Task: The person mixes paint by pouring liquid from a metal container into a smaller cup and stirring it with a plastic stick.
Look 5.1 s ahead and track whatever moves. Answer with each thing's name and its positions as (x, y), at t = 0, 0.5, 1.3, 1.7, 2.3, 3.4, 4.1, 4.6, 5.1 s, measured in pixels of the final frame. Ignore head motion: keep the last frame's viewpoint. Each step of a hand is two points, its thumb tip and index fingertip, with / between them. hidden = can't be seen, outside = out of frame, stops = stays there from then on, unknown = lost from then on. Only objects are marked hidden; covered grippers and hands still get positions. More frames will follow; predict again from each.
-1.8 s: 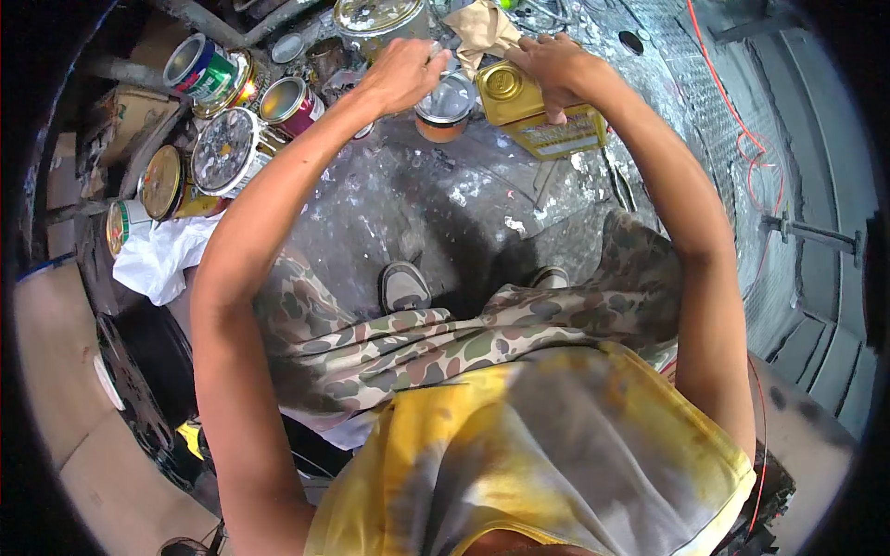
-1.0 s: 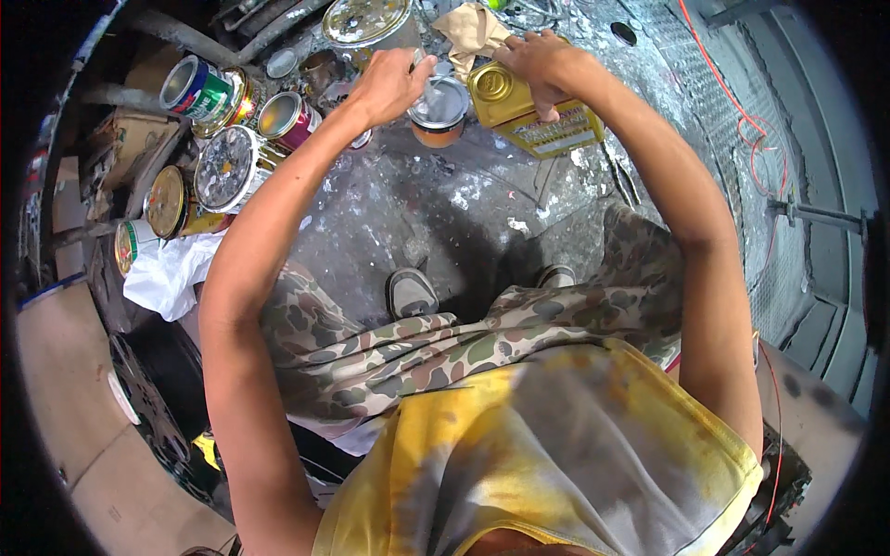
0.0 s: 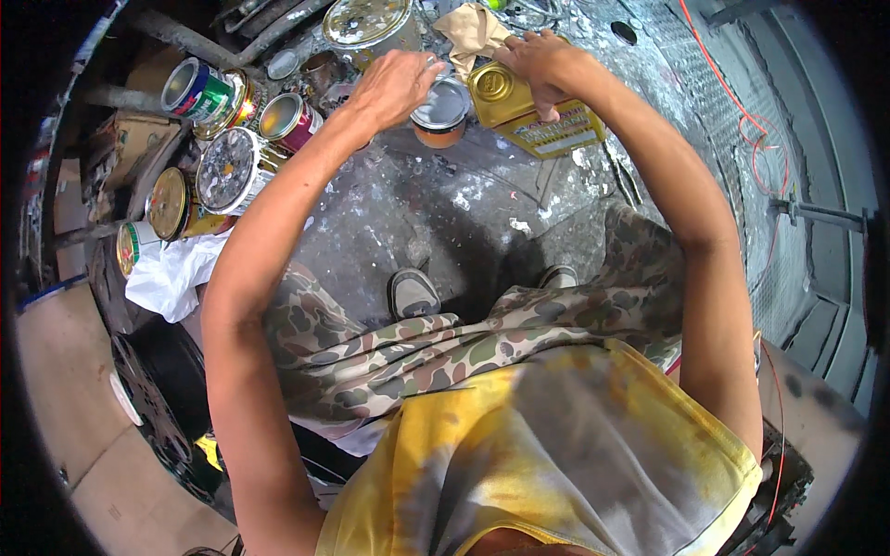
gold rectangular thinner can: (535, 111) (536, 112) (536, 111) (542, 110) (518, 86) (527, 59) stops
dark metal pliers: (620, 175) (620, 175) (620, 175) (620, 175) (620, 175) (620, 175) (620, 175) (619, 169) (627, 158)
left hand: (442, 65)/(430, 64) (446, 65)/(426, 76) (431, 61)/(416, 66) (424, 58)/(411, 67) (420, 60)/(406, 65) (441, 54)/(434, 64) (425, 53)/(414, 58) (428, 55)/(424, 69) (445, 69)/(438, 74)
right hand: (558, 115)/(505, 58) (559, 116)/(503, 57) (562, 114)/(503, 57) (569, 112)/(508, 58) (556, 84)/(504, 31) (616, 21)/outside (621, 134)/(619, 119) (621, 206)/(633, 185) (636, 172)/(638, 193)

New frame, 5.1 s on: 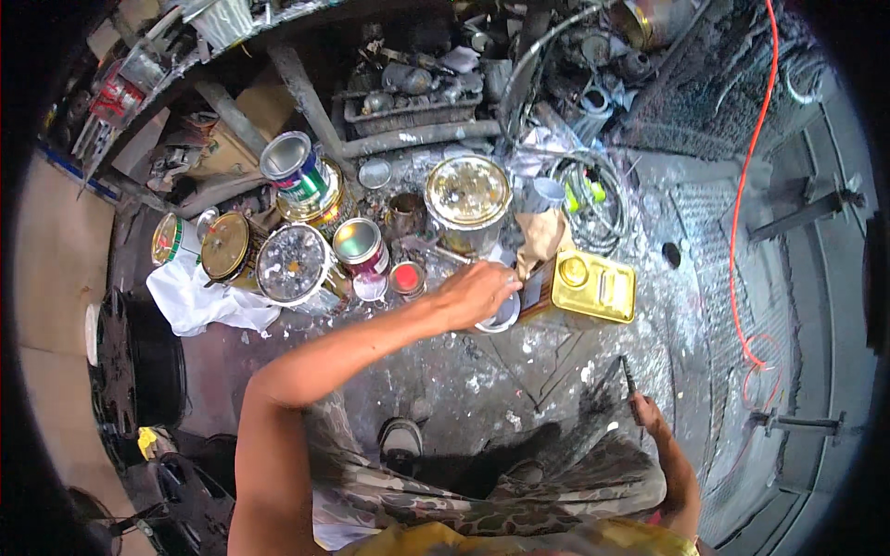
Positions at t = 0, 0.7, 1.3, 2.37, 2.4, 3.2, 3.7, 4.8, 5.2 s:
dark metal pliers: (631, 385) (608, 37) outside hidden hidden hidden hidden hidden hidden
left hand: (517, 288)/(509, 285) (529, 288)/(517, 290) (524, 284)/(517, 281) (526, 286)/(513, 290) (521, 284)/(508, 289) (515, 277)/(504, 275) (509, 269)/(500, 267) (507, 263)/(495, 258) (504, 262)/(493, 258)
right hand: (636, 392)/(631, 409) (628, 81)/(646, 79) (346, 15)/(388, 16) outside outside (564, 117)/(574, 114) (646, 311)/(649, 316) stops

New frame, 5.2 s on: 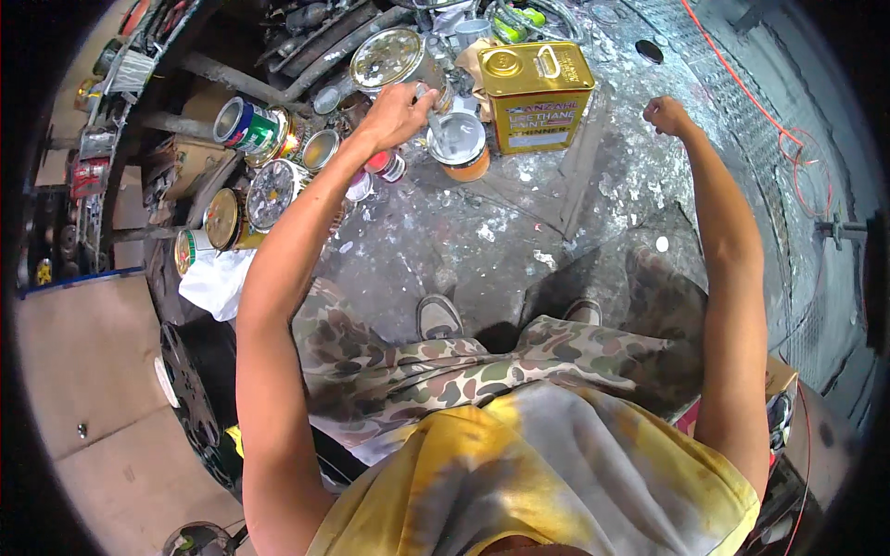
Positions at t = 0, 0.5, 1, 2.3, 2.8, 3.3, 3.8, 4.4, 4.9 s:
gray paint stirring stick: (431, 118) (445, 110) (436, 110) (473, 91) stops
small round maroon can: (387, 164) (387, 164) (387, 164) (444, 191) (477, 239) (476, 212) (479, 209) (479, 201) (472, 215)
red plastic cap: (377, 161) (377, 161) (377, 161) (442, 188) (478, 231) (486, 209) (482, 206) (496, 199) (487, 206)
left hand: (435, 92)/(431, 98) (447, 92)/(448, 101) (439, 88)/(436, 92) (449, 218)/(443, 172) (477, 264)/(485, 214) (479, 242)/(480, 187) (480, 235)/(480, 182) (481, 226)/(478, 176) (473, 244)/(484, 196)
right hand: (645, 114)/(649, 116) (649, 118)/(652, 120) (645, 113)/(650, 117) (483, 175)/(489, 154) (480, 250)/(477, 212) (490, 219)/(470, 183) (481, 212)/(494, 167) (497, 213)/(506, 189) (505, 219)/(480, 213)

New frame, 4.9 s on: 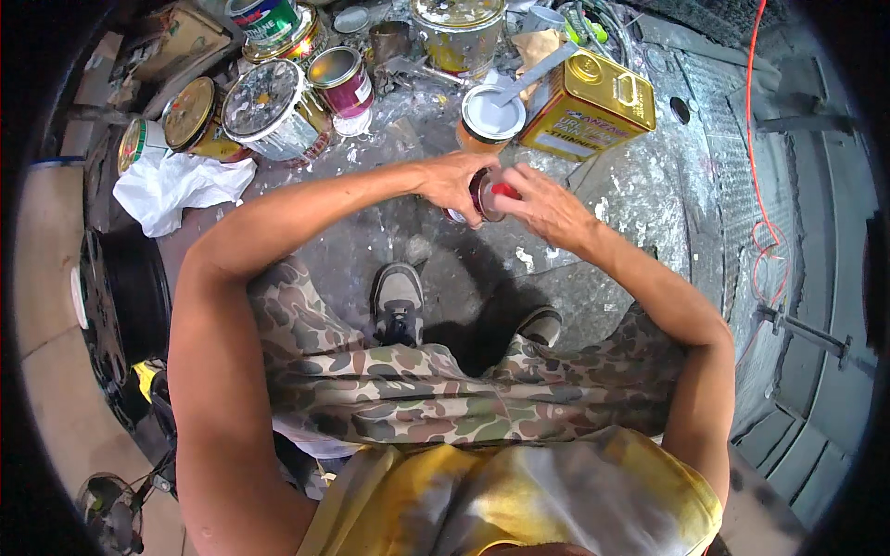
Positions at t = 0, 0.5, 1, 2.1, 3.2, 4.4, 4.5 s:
small round maroon can: (481, 195) (475, 196) (454, 191) (539, 197) (657, 186) (553, 215) (554, 216)
red plastic cap: (503, 192) (502, 199) (516, 230) stops
left hand: (473, 225)/(496, 179) (463, 221)/(483, 177) (447, 219)/(465, 175) (545, 221)/(530, 183) (627, 229)/(637, 182) (532, 221)/(539, 186) (532, 219)/(540, 184)
right hand: (516, 211)/(498, 197) (503, 215)/(496, 186) (511, 208)/(507, 182) (544, 204)/(546, 200) (652, 199)/(653, 209) (541, 220)/(570, 221) (542, 219)/(571, 222)

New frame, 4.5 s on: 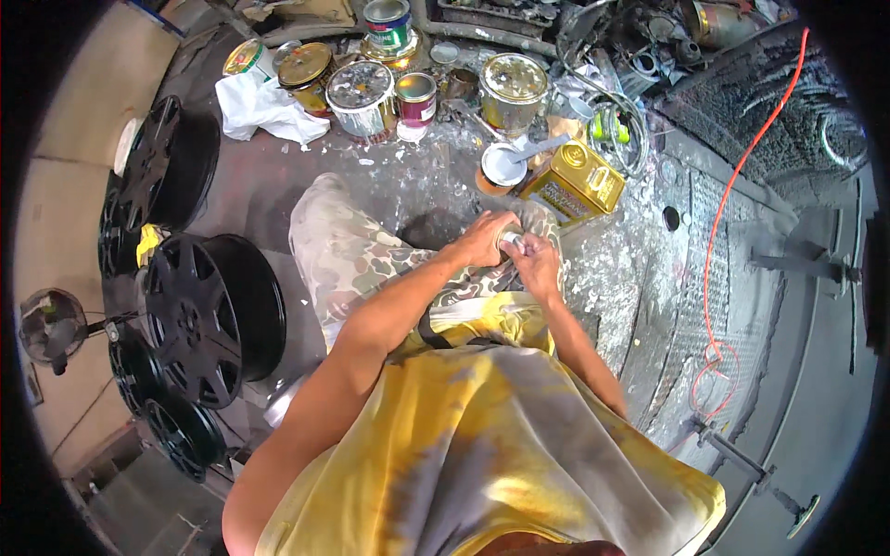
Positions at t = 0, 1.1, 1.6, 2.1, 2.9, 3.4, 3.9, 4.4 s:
gray paint stirring stick: (540, 147) (540, 147) (540, 147) (540, 147) (540, 147) (540, 147) (522, 143) (523, 146)
small round maroon can: (509, 242) (503, 237) (494, 231) (470, 191) (478, 111) (453, 111) (452, 130) (455, 128)
left hand: (502, 248)/(517, 226) (500, 246)/(508, 223) (494, 250)/(498, 222) (473, 221)/(483, 178) (473, 138)/(492, 98) (455, 141)/(467, 100) (454, 162)/(466, 123) (458, 160)/(468, 120)
right hand: (505, 246)/(525, 256) (497, 241)/(515, 251) (517, 251)/(529, 267) (594, 277)/(595, 284) (588, 138)/(594, 156) (566, 90)/(582, 83) (529, 135)/(536, 132) (531, 141)/(537, 135)

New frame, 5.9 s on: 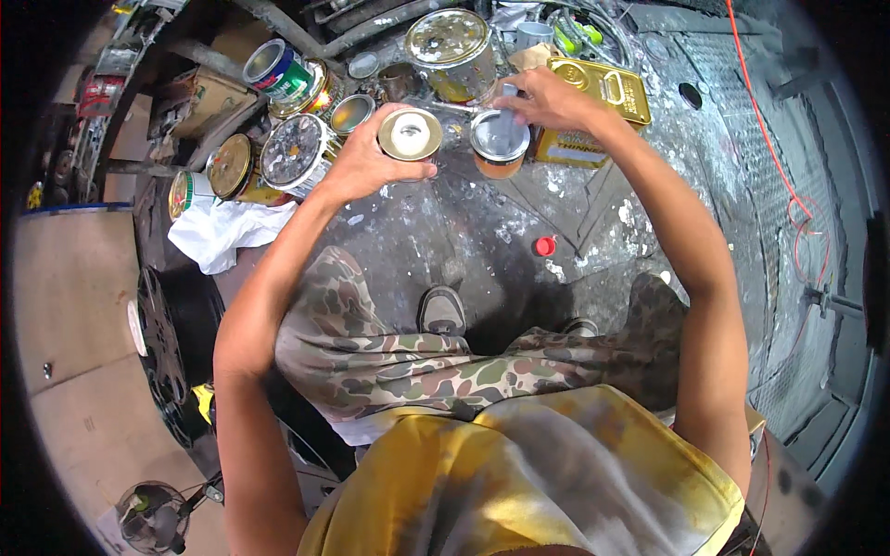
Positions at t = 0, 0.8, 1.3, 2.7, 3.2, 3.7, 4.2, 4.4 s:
small round maroon can: (409, 135) (412, 138) (415, 137) (411, 140) (411, 142) (413, 142) (419, 146) (428, 142)
left hand: (434, 171)/(418, 119) (436, 175)/(425, 125) (436, 174)/(425, 121) (434, 177)/(424, 126) (431, 179)/(422, 125) (432, 180)/(424, 126) (436, 183)/(429, 127) (442, 180)/(436, 126)
right hand: (501, 101)/(499, 96) (491, 102)/(493, 85) (518, 110)/(497, 96) (495, 115)/(492, 101) (495, 97)/(500, 83) (498, 97)/(502, 84) (503, 93)/(501, 78) (504, 87)/(505, 85)

